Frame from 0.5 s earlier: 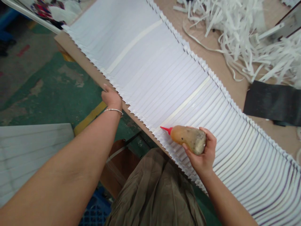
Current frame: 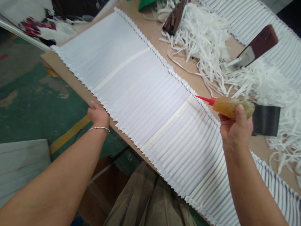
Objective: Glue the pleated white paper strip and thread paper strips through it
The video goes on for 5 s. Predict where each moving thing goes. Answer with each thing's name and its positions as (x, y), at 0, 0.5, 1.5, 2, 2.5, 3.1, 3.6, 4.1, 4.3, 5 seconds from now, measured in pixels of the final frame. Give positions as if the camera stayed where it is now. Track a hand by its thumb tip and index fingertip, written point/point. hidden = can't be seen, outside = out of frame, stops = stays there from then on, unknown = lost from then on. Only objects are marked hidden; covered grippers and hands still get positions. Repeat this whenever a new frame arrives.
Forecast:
glue bottle with red nozzle: (229, 107) (215, 99) (192, 125) (171, 143) (212, 122) (210, 96) (200, 109) (178, 130) (167, 139) (216, 99)
right hand: (235, 107)/(242, 106) (223, 95)/(228, 97) (195, 126)/(205, 120) (170, 149)/(183, 134) (204, 129)/(230, 119) (218, 93)/(224, 94) (205, 108)/(213, 105) (179, 134)/(192, 124) (166, 145)/(180, 131) (224, 97)/(230, 97)

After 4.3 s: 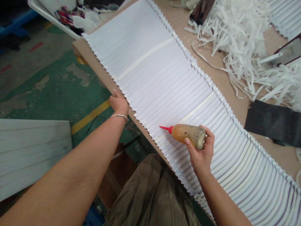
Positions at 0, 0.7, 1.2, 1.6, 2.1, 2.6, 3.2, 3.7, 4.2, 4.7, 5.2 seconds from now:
glue bottle with red nozzle: (186, 134) (248, 97) (235, 90) (226, 100) (200, 118) (180, 130) (242, 90) (232, 85) (218, 96) (194, 114) (175, 127)
right hand: (185, 140)/(200, 128) (260, 95)/(267, 96) (246, 85)/(252, 87) (234, 97)/(242, 96) (203, 120)/(215, 113) (178, 135)/(194, 122) (251, 88)/(262, 87) (242, 79)/(247, 81) (225, 93)/(234, 92) (195, 117)/(208, 109) (172, 135)/(189, 119)

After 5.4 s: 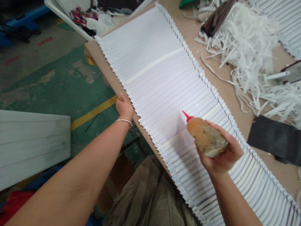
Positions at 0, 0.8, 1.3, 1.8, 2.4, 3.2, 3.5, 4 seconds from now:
glue bottle with red nozzle: (205, 135) (235, 96) (219, 107) (198, 122) (183, 136) (243, 115) (238, 93) (234, 85)
right hand: (193, 145)/(224, 134) (244, 92)/(251, 93) (227, 106)/(237, 104) (200, 124)/(212, 117) (177, 147)/(197, 133) (264, 114)/(255, 113) (256, 88)/(258, 88) (243, 79)/(249, 82)

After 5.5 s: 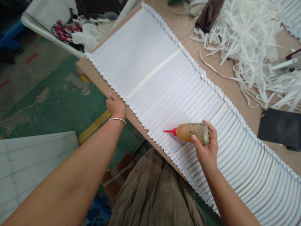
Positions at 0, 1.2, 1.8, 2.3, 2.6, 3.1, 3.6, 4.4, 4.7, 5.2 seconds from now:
glue bottle with red nozzle: (190, 132) (235, 85) (216, 106) (190, 127) (185, 134) (239, 86) (231, 79) (204, 109) (190, 120) (196, 125)
right hand: (190, 136)/(203, 123) (246, 79)/(252, 80) (222, 105)/(232, 101) (190, 131)/(205, 117) (181, 144)/(199, 126) (246, 81)/(258, 81) (240, 74)/(248, 75) (208, 110)/(221, 101) (190, 124)/(205, 111) (187, 137)/(214, 122)

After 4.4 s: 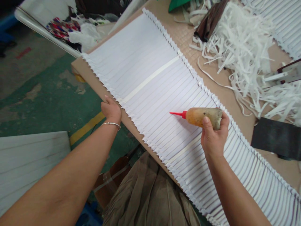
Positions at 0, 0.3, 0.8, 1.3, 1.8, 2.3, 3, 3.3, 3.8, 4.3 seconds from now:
glue bottle with red nozzle: (201, 117) (186, 128) (192, 135) (229, 86) (220, 88) (203, 106) (172, 132) (187, 128) (224, 81) (216, 83)
right hand: (204, 119)/(217, 110) (186, 133)/(201, 120) (183, 147)/(210, 135) (239, 82)/(246, 83) (228, 84)/(237, 84) (208, 105)/(220, 101) (171, 136)/(186, 122) (180, 139)/(206, 125) (234, 75)/(242, 78) (223, 78)/(233, 79)

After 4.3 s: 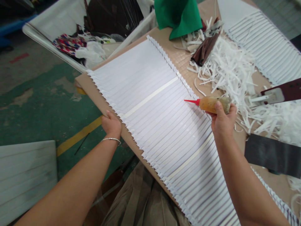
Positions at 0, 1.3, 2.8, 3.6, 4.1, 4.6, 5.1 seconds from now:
glue bottle with red nozzle: (212, 105) (171, 147) (197, 113) (166, 138) (190, 114) (210, 94) (201, 103)
right hand: (218, 102)/(226, 102) (168, 157)/(182, 143) (201, 113)/(210, 110) (165, 143)/(179, 130) unknown

